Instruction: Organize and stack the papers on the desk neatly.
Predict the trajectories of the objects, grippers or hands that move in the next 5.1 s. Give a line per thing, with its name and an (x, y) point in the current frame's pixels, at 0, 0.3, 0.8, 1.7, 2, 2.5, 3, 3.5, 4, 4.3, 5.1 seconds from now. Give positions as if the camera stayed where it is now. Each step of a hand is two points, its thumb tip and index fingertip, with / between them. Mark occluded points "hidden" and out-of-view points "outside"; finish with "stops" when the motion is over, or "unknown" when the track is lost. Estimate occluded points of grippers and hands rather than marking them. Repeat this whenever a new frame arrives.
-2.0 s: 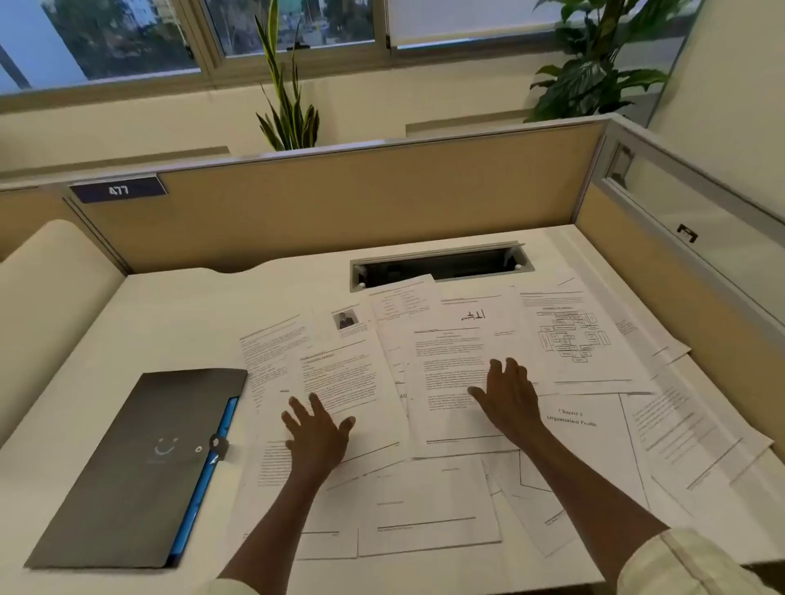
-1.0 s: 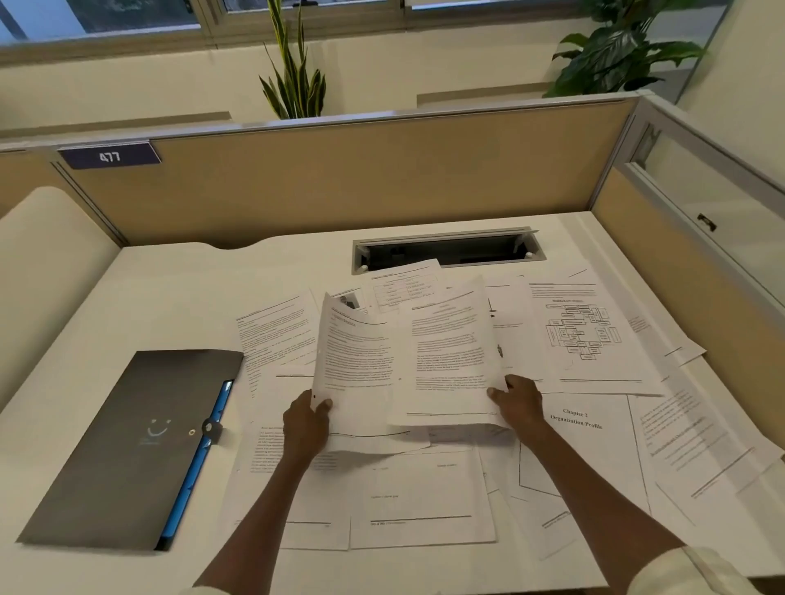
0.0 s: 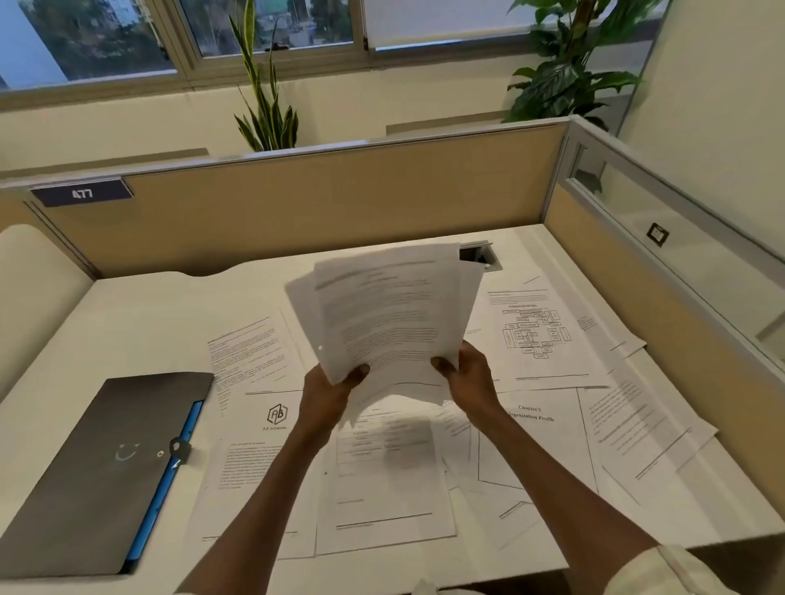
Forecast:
sheet with text paragraphs: (390, 325) (387, 366) (401, 365) (413, 401) (420, 387) hidden hidden hidden hidden hidden hidden
flowchart diagram sheet: (540, 334) (540, 334) (540, 334) (540, 327) (555, 266) (462, 349) (458, 327) (435, 342) (428, 338) (417, 341) (408, 351)
bordered chapter title sheet: (534, 439) (534, 439) (534, 439) (534, 439) (534, 439) (534, 439) (534, 439) (534, 439) (544, 425) (588, 403) (636, 316)
left hand: (366, 368)/(358, 353) (374, 386)/(361, 363) (369, 366)/(369, 359) (391, 403)/(390, 395) (396, 388)/(400, 382) (430, 371)/(430, 362) (448, 338)/(432, 325) (430, 358)/(422, 346) (424, 352)/(416, 338) (413, 353)/(409, 339) (396, 356)/(391, 348)
right hand: (435, 360)/(432, 344) (427, 374)/(433, 356) (497, 377)/(497, 358) (597, 347)/(599, 342) (613, 296)/(618, 287) (524, 370)/(533, 360) (506, 342)/(510, 330) (542, 410)/(587, 382) (579, 394)/(597, 384) (614, 370)/(625, 362) (646, 283)/(658, 237)

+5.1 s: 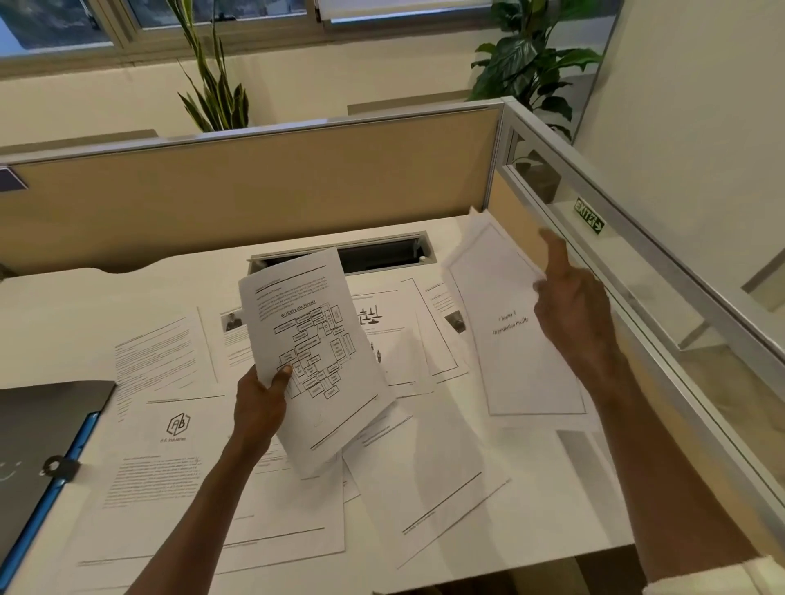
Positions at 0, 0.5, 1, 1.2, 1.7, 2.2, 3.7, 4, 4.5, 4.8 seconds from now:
bordered chapter title sheet: (513, 325) (361, 356) (333, 356) (314, 322) (331, 333) (304, 324) (280, 348) hidden hidden hidden
sheet with valve pictures: (386, 337) (386, 337) (386, 337) (386, 337) (386, 337) (386, 337) (356, 200) (338, 307) (330, 311) (346, 348)
left hand: (286, 365)/(285, 356) (329, 372)/(339, 366) (280, 336)/(309, 327) (312, 342)/(293, 327) (305, 350)/(298, 342) (273, 345)/(272, 341) (263, 339)/(263, 330) (294, 360)/(304, 346) (307, 326)/(300, 307) (325, 352)/(312, 333)
right hand: (535, 287)/(545, 236) (420, 302)/(426, 301) (404, 307)/(401, 314) (398, 292)/(397, 303) (409, 356)/(400, 339) (405, 350)/(458, 324) (431, 222)/(429, 225) (409, 292)/(406, 296) (406, 322)/(414, 306) (403, 345)/(419, 328)

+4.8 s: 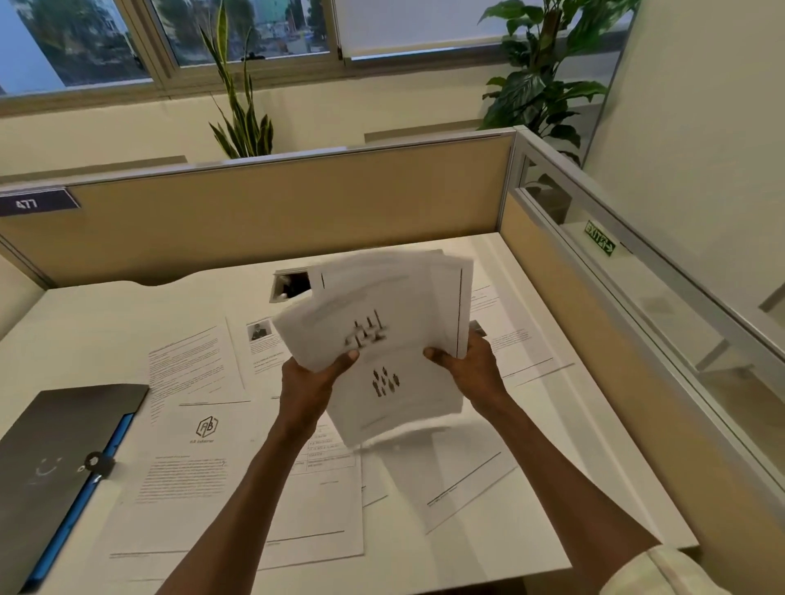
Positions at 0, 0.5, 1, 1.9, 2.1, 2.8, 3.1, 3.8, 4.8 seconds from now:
sheet with valve pictures: (374, 350) (386, 368) (353, 339) (343, 338) (334, 340) (322, 349) (315, 354) hidden hidden
references sheet: (442, 472) (442, 472) (434, 458) (484, 363) (482, 365) (484, 315) (416, 310) (301, 338) (366, 356)
left hand: (355, 354)/(342, 337) (362, 376)/(358, 361) (327, 345)/(322, 330) (318, 337)/(311, 326) (310, 341)/(303, 330) (296, 345)/(289, 338) (299, 342)/(294, 333) (232, 323)/(275, 321) (337, 355)/(336, 347)
right hand: (425, 350)/(441, 333) (443, 385)/(441, 362) (460, 421)/(484, 399) (517, 354)/(533, 351) (511, 356)/(538, 339) (539, 311)/(536, 311) (474, 305)/(485, 321) (361, 349)/(374, 340) (403, 366)/(410, 352)

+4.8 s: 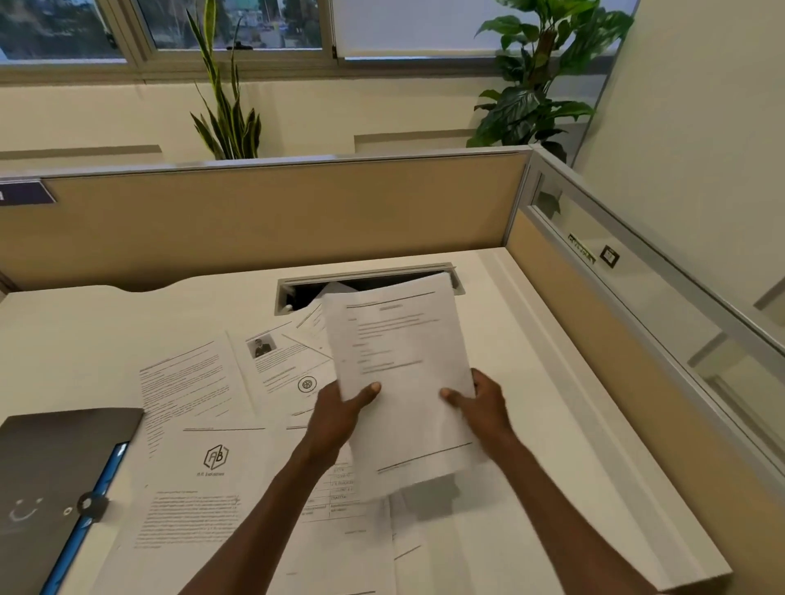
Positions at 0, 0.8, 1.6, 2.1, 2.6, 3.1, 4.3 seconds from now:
references sheet: (402, 383) (504, 402) (509, 396) stops
form sheet with table: (313, 325) (313, 325) (353, 311) (330, 307) (272, 349) (192, 416) (200, 400)
annexure sheet with table: (341, 521) (341, 521) (341, 521) (341, 521) (341, 521) (341, 521) (350, 382)
left hand: (378, 383)/(374, 374) (356, 439)/(331, 404) (298, 396)/(264, 386) (287, 358)/(285, 366) (266, 376)/(258, 364) (171, 433)/(161, 420) (187, 397)/(193, 386)
right hand: (442, 393)/(449, 378) (483, 348)/(492, 341) (399, 335)/(414, 320) (383, 340)/(389, 328) (345, 398)/(365, 384) (343, 498)/(394, 456) (377, 375)/(383, 365)

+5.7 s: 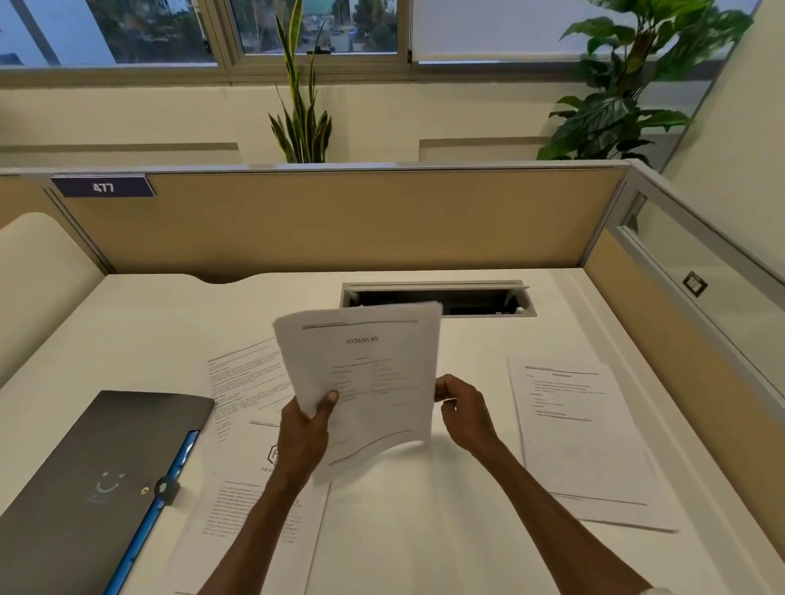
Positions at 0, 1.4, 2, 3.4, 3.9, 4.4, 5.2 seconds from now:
annexure sheet with table: (364, 386) (292, 408) hidden hidden hidden hidden hidden
sheet with portrait and round emblem: hidden (376, 325) (378, 394) (295, 330) (221, 353) (237, 338) (240, 346)
sheet with AB logo: (251, 515) (251, 515) (251, 515) (251, 515) (253, 532) (387, 502) (407, 501)
densely printed text sheet: (248, 383) (248, 383) (248, 383) (248, 383) (274, 395) (316, 415) (282, 443)
left hand: (333, 392)/(329, 385) (265, 407)/(260, 398) (331, 420)/(338, 411) (260, 356)/(261, 348) (178, 376)/(176, 370) (202, 364)/(199, 357) (214, 373)/(209, 373)
right hand: (455, 412)/(429, 395) (413, 358)/(425, 346) (406, 390)/(451, 364) (331, 484)/(337, 444) (293, 495)/(290, 433) (412, 472)/(384, 419) (436, 494)/(460, 461)

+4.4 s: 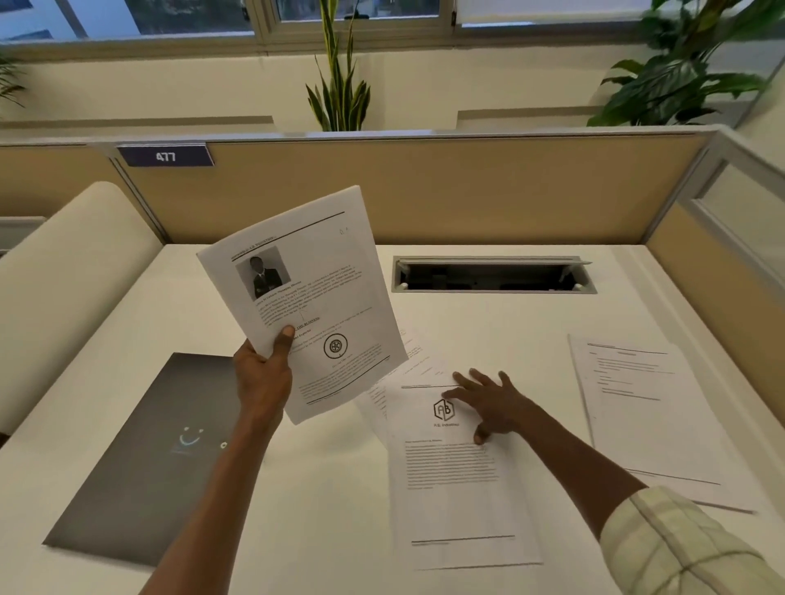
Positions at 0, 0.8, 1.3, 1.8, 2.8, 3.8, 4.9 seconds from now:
sheet with portrait and round emblem: (313, 304) (323, 313) (294, 292) (285, 295) (280, 294) hidden hidden
sheet with AB logo: (456, 469) (474, 467) (439, 389) (407, 402) (445, 355) (459, 313) (495, 366)
densely printed text sheet: (399, 380) (444, 394) (444, 394) (442, 337) (438, 236) hidden hidden
left hand: (288, 326)/(285, 320) (303, 336)/(298, 335) (276, 316)/(269, 311) (269, 318)/(262, 313) (261, 317)/(256, 318) (424, 308)/(427, 309) (477, 367)/(467, 357)
right hand: (478, 442)/(447, 390) (504, 464)/(527, 434) (461, 363)/(476, 363) (428, 365)/(441, 352) (480, 336)/(488, 338) (500, 317)/(505, 307) (531, 372)/(540, 354)

